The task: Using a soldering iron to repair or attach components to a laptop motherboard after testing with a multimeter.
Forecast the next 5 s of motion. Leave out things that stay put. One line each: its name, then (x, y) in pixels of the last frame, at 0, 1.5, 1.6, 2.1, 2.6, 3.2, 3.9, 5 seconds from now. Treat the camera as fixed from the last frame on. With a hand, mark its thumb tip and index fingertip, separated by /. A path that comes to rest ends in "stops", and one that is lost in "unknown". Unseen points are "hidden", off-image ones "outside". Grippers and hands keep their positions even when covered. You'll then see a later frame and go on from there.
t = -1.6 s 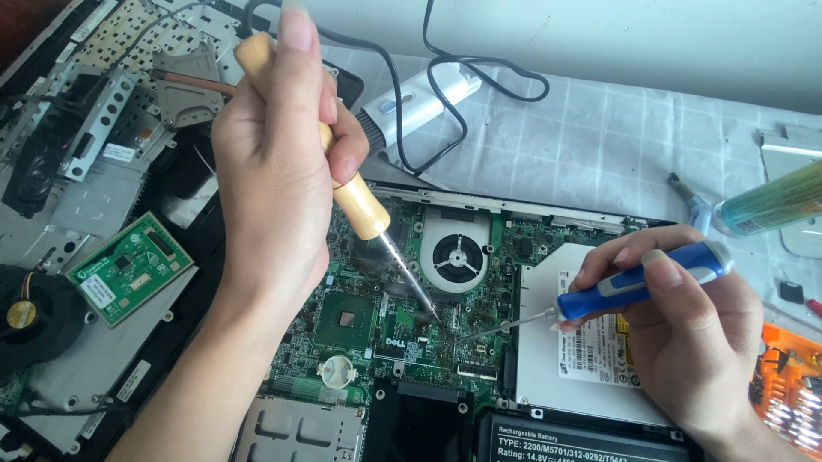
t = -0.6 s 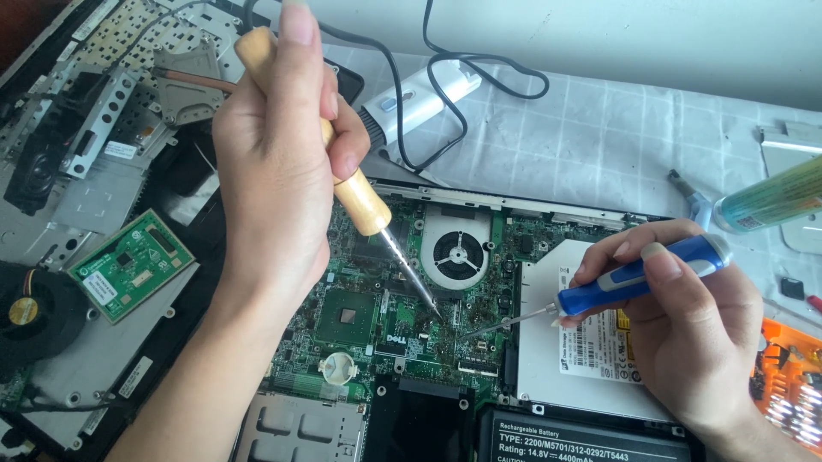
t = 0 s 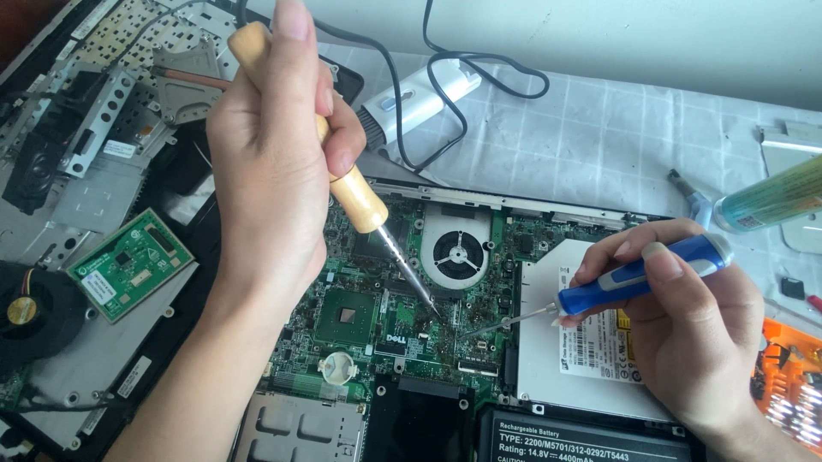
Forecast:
wooden-handled soldering iron: (347, 187) (353, 184) (365, 186) (388, 198) (393, 202) (396, 201) (402, 207) (415, 222)
blue-handled screwdriver: (604, 290) (628, 284) stops
left hand: (287, 23)/(311, 119) (283, 33)/(314, 115) (292, 34)/(321, 117) (335, 50)/(354, 140) (348, 51)/(354, 149) (340, 52)/(357, 146) (352, 61)/(365, 153) (359, 83)/(360, 150)
right hand: (655, 257)/(620, 264) (691, 244)/(644, 253) (691, 243)/(644, 252) (691, 243)/(642, 253) (692, 244)/(643, 254) (688, 245)/(644, 257) (692, 245)/(643, 255) (695, 245)/(649, 253)

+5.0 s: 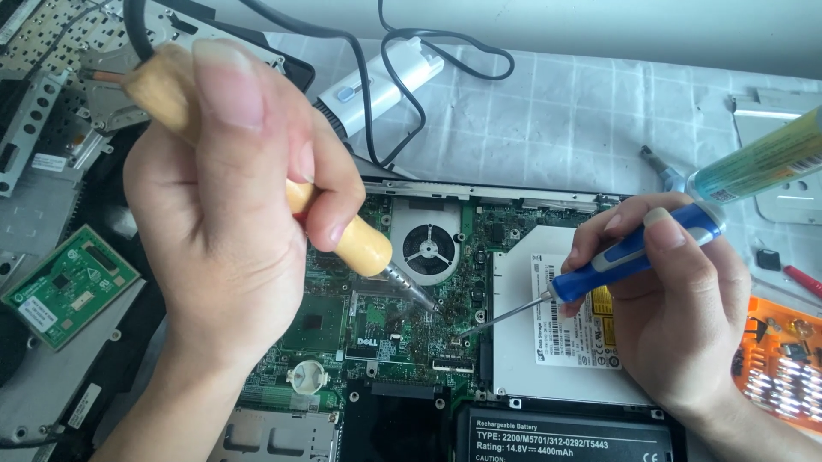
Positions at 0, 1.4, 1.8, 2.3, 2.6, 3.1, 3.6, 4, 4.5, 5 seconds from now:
blue-handled screwdriver: (596, 272) (586, 256) (587, 255) (598, 255) stops
left hand: (231, 74)/(272, 151) (208, 56)/(277, 148) (215, 57)/(281, 158) (227, 67)/(287, 153) (219, 64)/(285, 155) (221, 67)/(277, 162) (199, 57)/(271, 157) (207, 61)/(273, 156) (214, 64)/(278, 157) (226, 66)/(283, 155)
right hand: (659, 225)/(615, 236) (651, 214)/(607, 222) (653, 213)/(608, 222) (666, 208)/(622, 219) stops

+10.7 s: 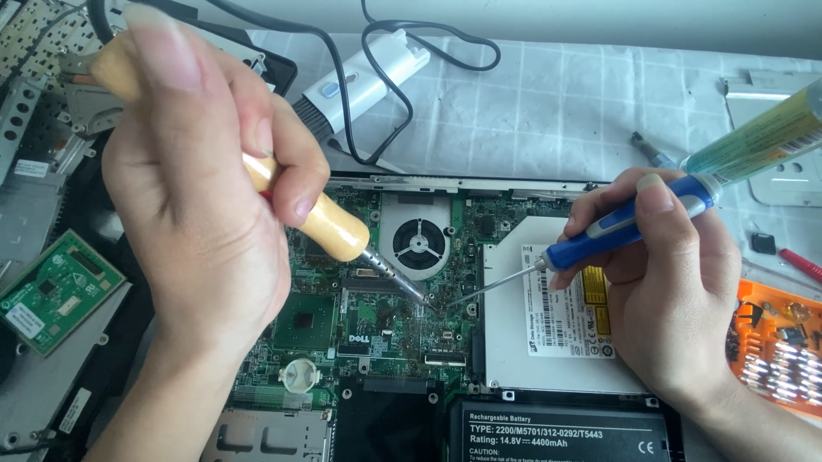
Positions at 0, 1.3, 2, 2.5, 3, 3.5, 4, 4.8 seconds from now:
wooden-handled soldering iron: (313, 214) (321, 212) (316, 213) (317, 211) (325, 214) (317, 211) (309, 210) (287, 198)
left hand: (160, 49)/(252, 146) (170, 56)/(255, 146) (165, 51)/(251, 142) (166, 65)/(250, 141) (169, 63)/(253, 148) (168, 63)/(255, 142) (152, 60)/(245, 139) (121, 64)/(228, 139)
right hand: (655, 188)/(608, 206) (656, 190)/(609, 207) (655, 189)/(609, 205) (655, 189)/(609, 205) (656, 188)/(607, 207) (652, 189)/(606, 205) (655, 187)/(609, 203) (637, 193)/(601, 208)

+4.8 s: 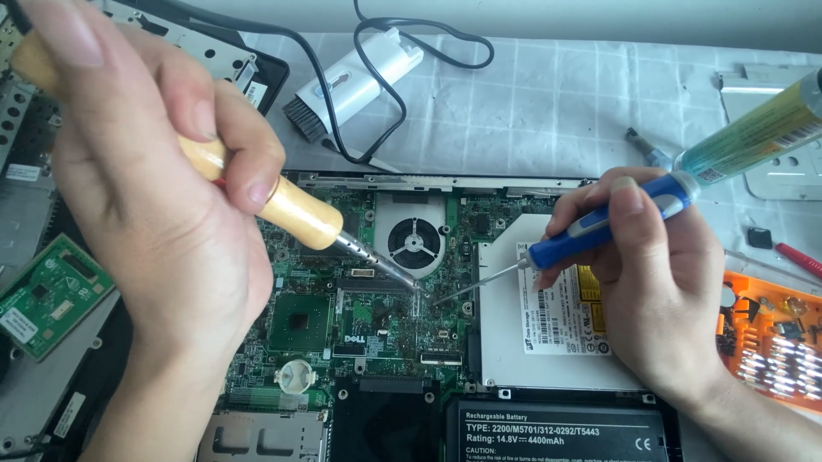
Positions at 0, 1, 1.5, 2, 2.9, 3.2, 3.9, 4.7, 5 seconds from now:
wooden-handled soldering iron: (275, 199) (279, 204) (291, 207) (300, 213) (246, 196) (250, 198) (255, 197) (253, 199) (261, 202)
blue-handled screwdriver: (573, 240) (574, 241) (593, 229) (591, 229) (589, 233) (575, 239) stops
left hand: (99, 66)/(216, 140) (85, 47)/(204, 135) (110, 49)/(211, 117) (142, 55)/(238, 145) (67, 22)/(179, 121) (134, 24)/(184, 116) (147, 29)/(198, 125) (145, 31)/(179, 126) (156, 30)/(201, 128)
right hand: (630, 189)/(596, 205) (628, 194)/(605, 201) (653, 177)/(610, 201) (657, 174)/(608, 200) (652, 177)/(603, 201) (636, 192)/(591, 204) stops

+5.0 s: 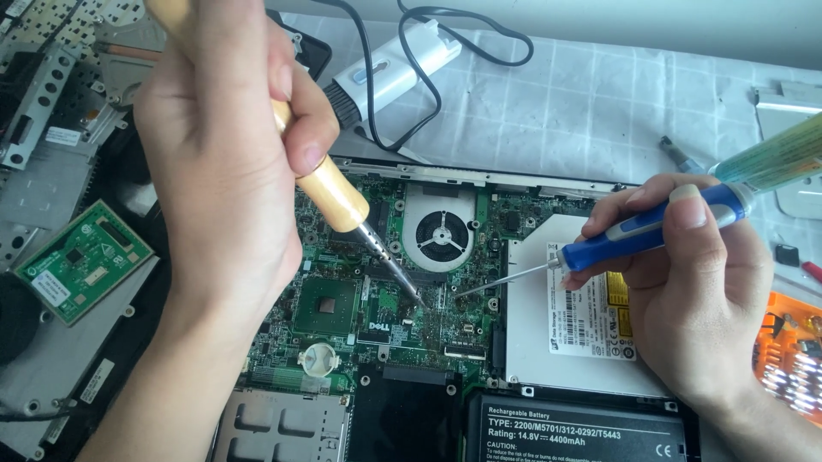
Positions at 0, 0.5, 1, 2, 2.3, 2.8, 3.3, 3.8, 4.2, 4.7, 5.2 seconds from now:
wooden-handled soldering iron: (321, 181) (316, 176) (319, 180) (299, 176) (297, 174) (298, 176) (299, 175) (311, 177) (319, 179) (319, 181) (297, 148)
blue-handled screwdriver: (608, 243) (607, 243) (608, 244) (610, 244) (609, 244) (611, 242) (609, 248) (612, 248) (614, 251) (619, 254) (707, 211)
left hand: outside/(268, 102) outside/(261, 101) outside/(259, 103) outside/(235, 93) outside/(243, 101) outside/(243, 106) outside/(249, 96) outside/(283, 121) (274, 15)/(282, 128) (278, 18)/(281, 127) outside/(242, 93)
right hand: (686, 199)/(635, 207) (687, 198)/(636, 207) (685, 200)/(635, 209) (688, 201)/(636, 208) (689, 198)/(636, 208) (689, 198)/(636, 208) (691, 202)/(633, 210) (694, 201)/(637, 216) (695, 204)/(637, 219) (700, 205)/(641, 221) outside/(762, 175)

